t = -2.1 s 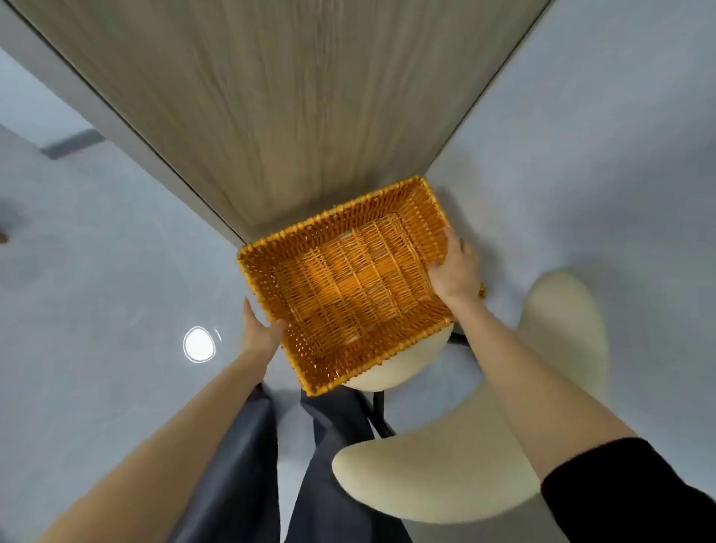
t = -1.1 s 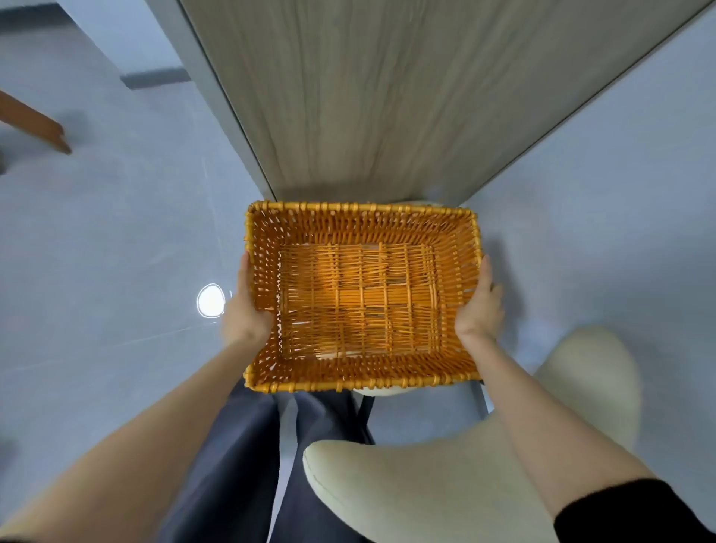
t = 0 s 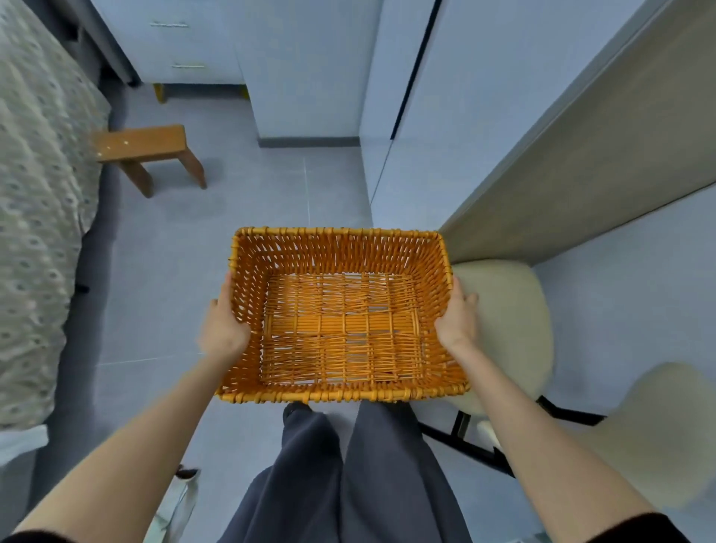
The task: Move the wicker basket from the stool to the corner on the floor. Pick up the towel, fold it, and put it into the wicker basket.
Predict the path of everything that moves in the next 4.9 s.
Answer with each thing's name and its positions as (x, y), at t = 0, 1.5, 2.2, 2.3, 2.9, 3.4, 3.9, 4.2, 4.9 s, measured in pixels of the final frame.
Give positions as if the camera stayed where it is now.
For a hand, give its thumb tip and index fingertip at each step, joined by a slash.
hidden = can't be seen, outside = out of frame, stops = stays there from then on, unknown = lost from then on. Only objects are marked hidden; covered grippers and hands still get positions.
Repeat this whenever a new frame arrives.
orange wicker basket: (342, 317) (278, 126) (301, 169) (302, 173) (302, 170) (301, 161) stops
left hand: (250, 311)/(227, 271) (206, 89)/(196, 58) (251, 151)/(246, 129) (254, 156)/(250, 134) (259, 159)/(253, 139) (262, 147)/(253, 136) (246, 55)/(245, 52) outside outside
right hand: (445, 309)/(453, 275) (336, 96)/(343, 73) (346, 148)/(350, 137) (346, 153)/(350, 142) (344, 150)/(346, 140) (333, 143)/(337, 132) (311, 61)/(306, 55) outside outside

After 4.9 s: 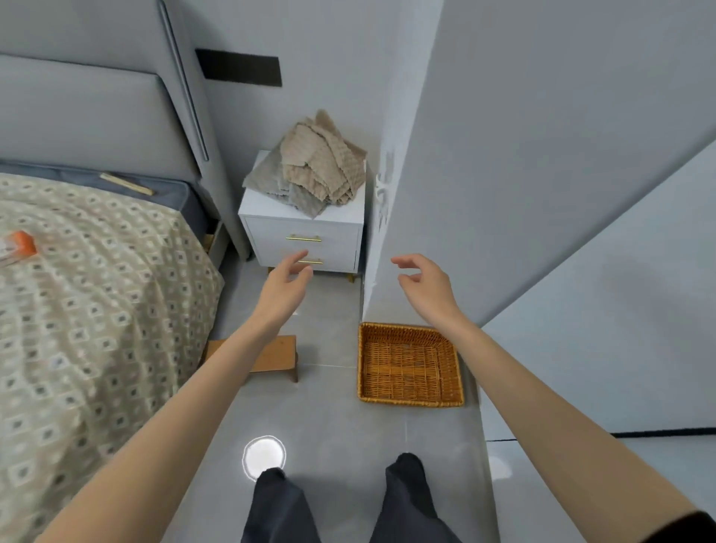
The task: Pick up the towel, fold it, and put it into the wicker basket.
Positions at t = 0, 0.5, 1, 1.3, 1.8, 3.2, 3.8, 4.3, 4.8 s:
beige textured towel: (333, 154) (333, 154) (333, 154) (333, 154) (333, 154) (325, 137) (313, 124) (282, 155) (259, 190)
left hand: (308, 265)/(306, 247) (215, 187)/(223, 170) (269, 111)/(272, 99) (277, 84)/(278, 73) (278, 71)/(279, 64) (312, 132)/(317, 129) (304, 126)/(300, 105) (260, 118)/(258, 123) (258, 148)/(254, 155)
right hand: (404, 274)/(393, 257) (314, 214)/(303, 196) (336, 131)/(328, 116) (339, 103)/(334, 92) (329, 88)/(328, 77) (329, 138)/(331, 142) (324, 117)/(317, 127) (290, 127)/(286, 130) (273, 179)/(275, 175)

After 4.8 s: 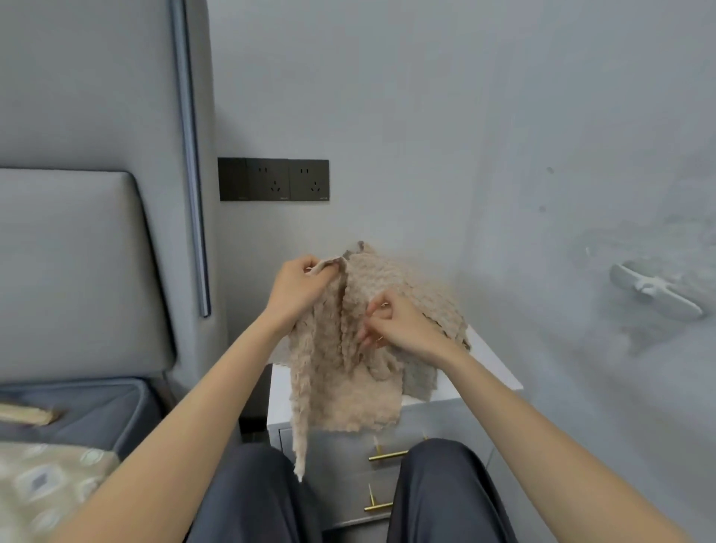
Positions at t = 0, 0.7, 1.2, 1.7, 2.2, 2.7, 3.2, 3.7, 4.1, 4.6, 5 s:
beige textured towel: (341, 353) (326, 350) (335, 335) (341, 354) (342, 363) (339, 364) (355, 369) (352, 368) (340, 348) (306, 332) (303, 350)
left hand: (337, 262)/(328, 279) (287, 272)/(284, 281) (278, 279)/(285, 273) (262, 352)/(284, 347) (262, 381)/(290, 372) (274, 356)/(273, 358) (293, 377)/(279, 361) (289, 374)/(275, 348) (333, 361)/(323, 322) (301, 359)/(298, 349) (297, 359)/(276, 365)
right hand: (364, 323)/(366, 316) (396, 290)/(392, 293) (389, 275)/(385, 281) (387, 357)/(386, 357) (396, 395)/(388, 399) (394, 357)/(407, 367) (426, 355)/(425, 345) (417, 340)/(413, 346) (353, 296)/(343, 288) (303, 262)/(303, 254) (314, 289)/(308, 282)

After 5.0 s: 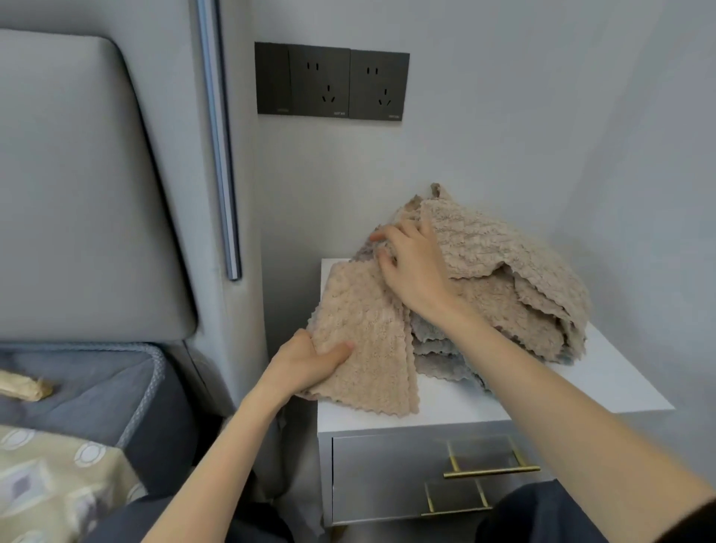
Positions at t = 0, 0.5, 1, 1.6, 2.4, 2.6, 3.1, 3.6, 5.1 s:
left hand: (354, 340)/(323, 343) (334, 355)/(316, 374) (343, 372)/(311, 365) (322, 411)/(347, 380) (327, 374)/(323, 383) (328, 375)/(320, 374) (352, 397)/(362, 376) (328, 384)/(343, 370) (354, 403)/(360, 388)
right hand: (381, 246)/(371, 235) (389, 347)/(419, 383) (411, 345)/(427, 365) (392, 416)/(376, 386) (405, 363)/(409, 369) (410, 364)/(413, 357) (391, 399)/(377, 385) (414, 378)/(395, 358) (404, 396)/(391, 381)

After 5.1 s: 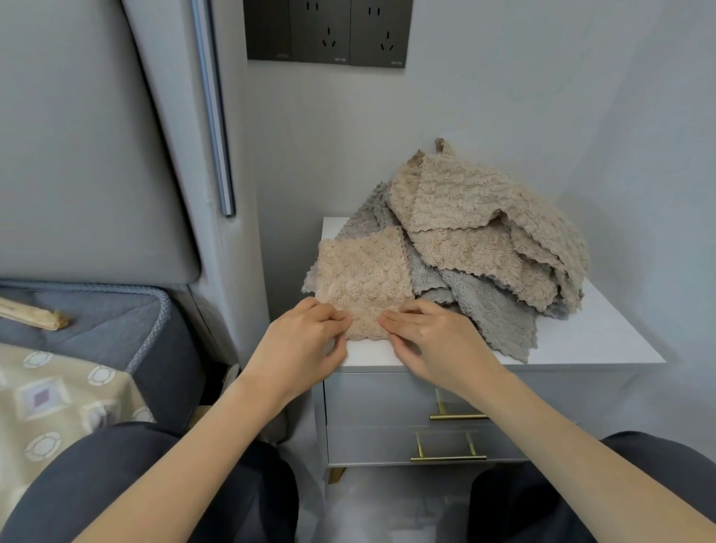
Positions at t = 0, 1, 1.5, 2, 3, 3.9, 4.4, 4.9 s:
beige textured towel: (362, 286) (366, 304) (363, 299) (363, 301) (367, 317) (364, 316) (368, 324) (368, 323)
left hand: (344, 343)/(351, 330) (326, 319)/(324, 319) (330, 335)/(357, 323) (331, 342)/(340, 326) (328, 317)/(315, 323) (338, 347)/(340, 324) (329, 328)/(341, 318) (337, 305)/(317, 326)
right hand: (393, 340)/(381, 326) (412, 314)/(408, 312) (387, 336)/(371, 322) (388, 349)/(382, 326) (406, 311)/(404, 304) (388, 346)/(383, 318) (407, 325)/(394, 307) (400, 319)/(415, 330)

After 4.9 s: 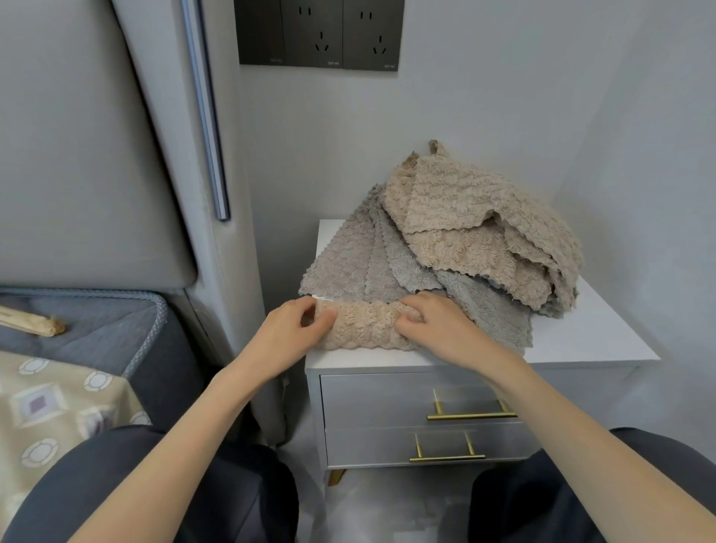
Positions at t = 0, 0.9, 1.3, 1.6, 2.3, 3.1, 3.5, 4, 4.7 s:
beige textured towel: (365, 325) (366, 319) (467, 284) (661, 352) outside outside outside outside outside
left hand: (333, 307)/(314, 328) (341, 315)/(340, 312) (431, 266)/(433, 261) (608, 289)/(600, 304) outside outside outside outside outside
right hand: (397, 320)/(412, 331) (401, 317)/(399, 304) (487, 296)/(502, 291) (658, 342)/(670, 338) outside outside outside outside outside

